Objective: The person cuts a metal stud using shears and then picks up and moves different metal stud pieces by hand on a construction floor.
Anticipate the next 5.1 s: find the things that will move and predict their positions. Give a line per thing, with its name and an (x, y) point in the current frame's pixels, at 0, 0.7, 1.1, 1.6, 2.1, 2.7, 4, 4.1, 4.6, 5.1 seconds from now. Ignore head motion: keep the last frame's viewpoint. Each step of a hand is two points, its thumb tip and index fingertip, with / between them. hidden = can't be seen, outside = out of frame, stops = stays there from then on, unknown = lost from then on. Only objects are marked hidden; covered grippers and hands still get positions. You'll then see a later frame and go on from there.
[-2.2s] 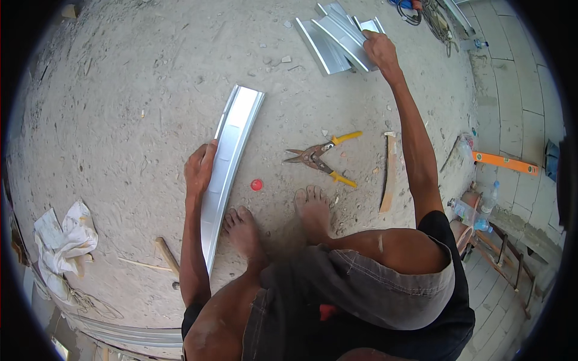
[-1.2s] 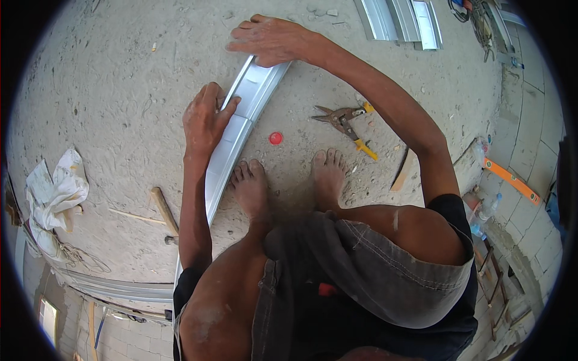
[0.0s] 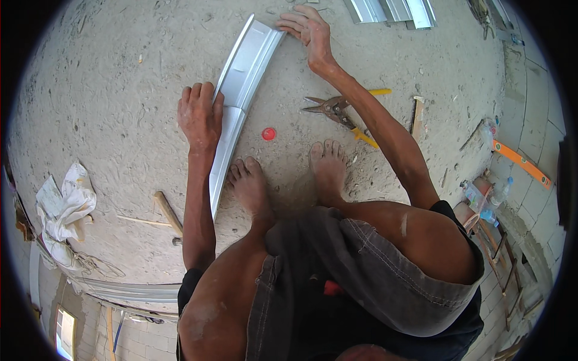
long silver metal stud: (227, 137) (226, 136) (220, 146) (220, 153) (221, 152) (221, 150) (244, 168) (246, 168) (208, 159) (219, 164)
short silver metal stud piece: (248, 63) (249, 63) (247, 65) (249, 66) (242, 71) (259, 25) (385, 9) stops
left hand: (218, 95)/(211, 91) (218, 99)/(209, 94) (206, 115)/(200, 110) (216, 106)/(215, 115) (218, 104)/(212, 109) (217, 102)/(216, 108) (236, 122)/(250, 127) (238, 119)/(258, 131) (200, 123)/(209, 127) (229, 111)/(221, 114)
right hand: (305, 18)/(292, 7) (297, 21)/(290, 8) (301, 20)/(293, 7) (301, 22)/(292, 11) (285, 15)/outside outside (294, 22)/(284, 23) (297, 23)/(285, 22) (359, 103)/(353, 78) (376, 123)/(372, 122)

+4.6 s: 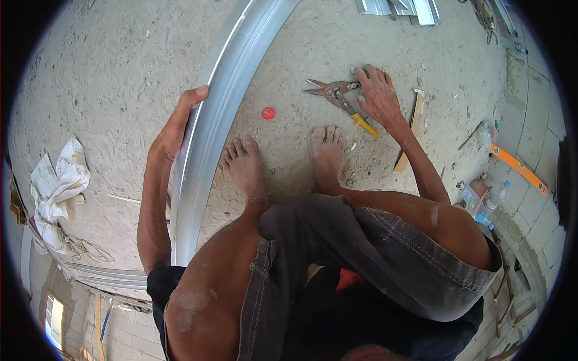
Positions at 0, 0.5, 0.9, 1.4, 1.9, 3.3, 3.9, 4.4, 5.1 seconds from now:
long silver metal stud: (208, 131) (218, 136) (220, 128) (222, 130) (224, 126) (222, 153) (222, 157) (251, 75) (257, 72)
yellow-handled metal shears: (341, 94) (339, 101) (321, 82) (300, 79) (301, 81) (303, 89) (303, 89) (304, 88) (308, 86)
left hand: (204, 90)/(211, 102) (235, 80)/(225, 89) (259, 65)/(242, 72) (261, 65)/(242, 73) (265, 69)/(236, 75) (271, 81)/(240, 77) (268, 88)/(235, 88) (273, 85)/(231, 88) (285, 92)/(233, 85)
right hand: (362, 92)/(358, 68) (378, 112)/(373, 111) (365, 115)/(359, 107) (341, 109)/(337, 97) (335, 114)/(334, 98) (327, 116)/(325, 97) (328, 111)/(324, 78) (323, 110)/(317, 77) (323, 112)/(317, 78)

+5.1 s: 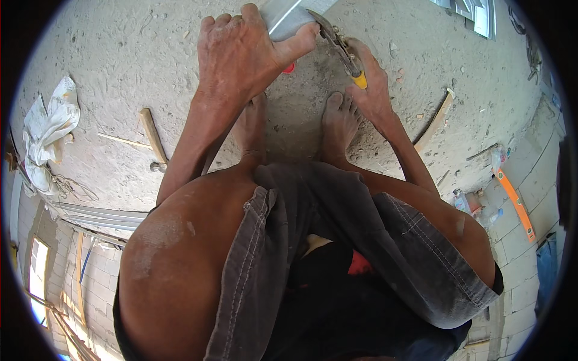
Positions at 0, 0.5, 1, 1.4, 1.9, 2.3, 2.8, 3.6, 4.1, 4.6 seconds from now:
long silver metal stud: (284, 18) (278, 22) (235, 105) (231, 104) (225, 111) (232, 114) (231, 110) (225, 104) (232, 95) (231, 87)
yellow-handled metal shears: (340, 48) (333, 49) (334, 44) (340, 44) (330, 42) (333, 47) (325, 44) (323, 43) (321, 40) (331, 43)
left hand: (314, 48)/(252, 28) (306, 41)/(242, 29) (307, 41)/(264, 19) (293, 49)/(257, 19) (289, 51)/(255, 17) (290, 55)/(254, 18) (284, 54)/(246, 15) (271, 54)/(243, 18) (280, 42)/(244, 8) (290, 44)/(261, 18)
right hand: (347, 80)/(351, 42) (341, 76)/(345, 37) (343, 74)/(348, 38) (363, 74)/(367, 36) (344, 72)/(342, 34) (342, 74)/(341, 38) (334, 64)/(337, 35) (334, 69)/(331, 36) (332, 58)/(335, 30) (355, 78)/(358, 52)

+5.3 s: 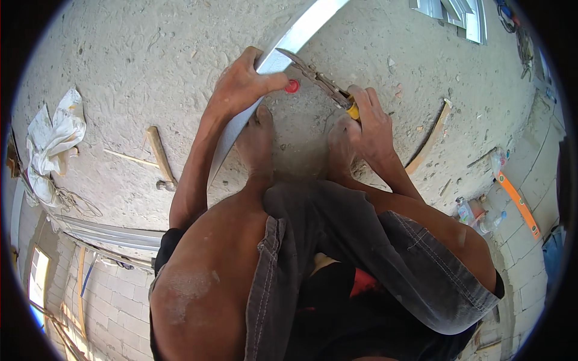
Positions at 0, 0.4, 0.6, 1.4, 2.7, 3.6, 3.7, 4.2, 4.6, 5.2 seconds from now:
long silver metal stud: (237, 123) (203, 96) (203, 107) (211, 122) (226, 134) (216, 90) (224, 69) (229, 60) (250, 40) (224, 62)
yellow-handled metal shears: (325, 85) (343, 100) (369, 75) (340, 90) (323, 82) (277, 78) (301, 73) (295, 63) (292, 48) (298, 55)
left hand: (281, 85)/(260, 63) (241, 60)/(219, 41) (221, 64)/(212, 57) (255, 90)/(236, 51) (273, 98)/(249, 57) (242, 106)/(232, 68) (237, 86)/(226, 43) (241, 77)/(233, 40) (266, 66)/(256, 26) (236, 99)/(234, 52)
right hand: (349, 120)/(350, 92) (377, 133)/(373, 113) (395, 118)/(387, 106) (374, 143)/(361, 126) (353, 120)/(353, 96) (315, 113)/(313, 101) (319, 106)/(318, 105) (322, 91)/(327, 80) (317, 75)/(324, 68) (324, 70)/(334, 49)

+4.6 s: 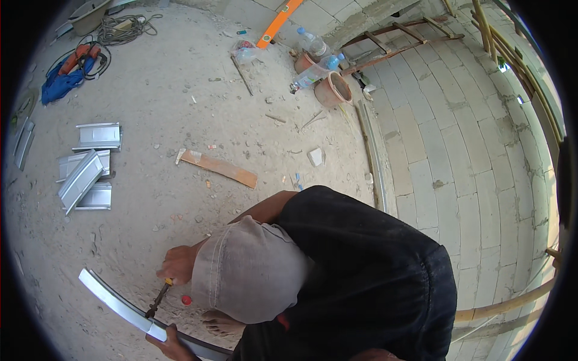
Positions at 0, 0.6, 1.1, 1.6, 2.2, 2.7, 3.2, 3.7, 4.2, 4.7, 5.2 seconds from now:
long silver metal stud: (158, 331) (173, 341) (178, 342) (193, 347) (195, 332) (193, 333) (194, 332) (186, 331) outside outside (187, 354)
yellow-handled metal shears: (160, 298) (163, 302) (167, 302) (175, 301) (182, 280) (180, 275) (179, 278) (178, 283) (173, 224) (159, 254) (159, 254)
left hand: (172, 327)/(149, 324) (196, 338)/(167, 332) (197, 340)/(169, 334) (208, 344)/(181, 339) (207, 331)/(189, 332) (208, 332)/(183, 327) (208, 331)/(188, 331) (200, 330)/(181, 328) outside/(179, 346) outside/(182, 337) outside/(177, 327)
right hand: (177, 280)/(171, 273) (171, 281)/(155, 276) (182, 282)/(167, 277) (189, 282)/(176, 280) (194, 273)/(168, 272) (192, 271)/(172, 271) (191, 273)/(170, 275) (193, 276)/(176, 275) (193, 213)/(167, 213) (106, 324)/(90, 333) (110, 304)/(99, 309)

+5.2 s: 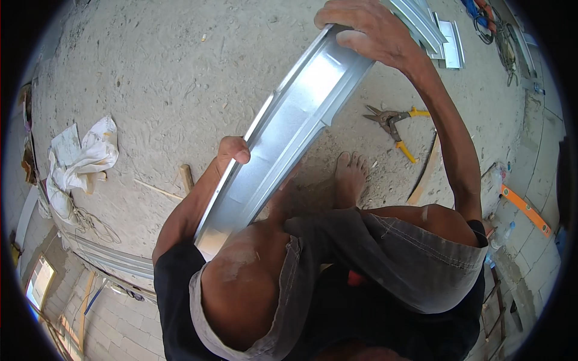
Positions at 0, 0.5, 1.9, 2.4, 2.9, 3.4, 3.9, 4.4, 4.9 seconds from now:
long silver metal stud: (274, 149) (280, 143) (299, 158) (295, 164) (296, 156) (310, 150) (305, 154) (299, 166) (296, 164)
left hand: (238, 152)/(304, 135) (238, 148)/(317, 130) (335, 132)/(317, 137) (341, 136)/(319, 139) (241, 165)/(307, 176) (286, 165)/(307, 191) (300, 165)/(305, 151) (296, 179)/(298, 168) (289, 135)/(327, 153)
right hand: (341, 48)/(327, 27) (353, 34)/(349, 13) (380, 8)/(407, 24) (400, 26)/(429, 35) (423, 53)/(427, 40) (457, 11)/outside (462, 42)/(436, 20) (464, 71)/(446, 44) (472, 68)/(449, 41)

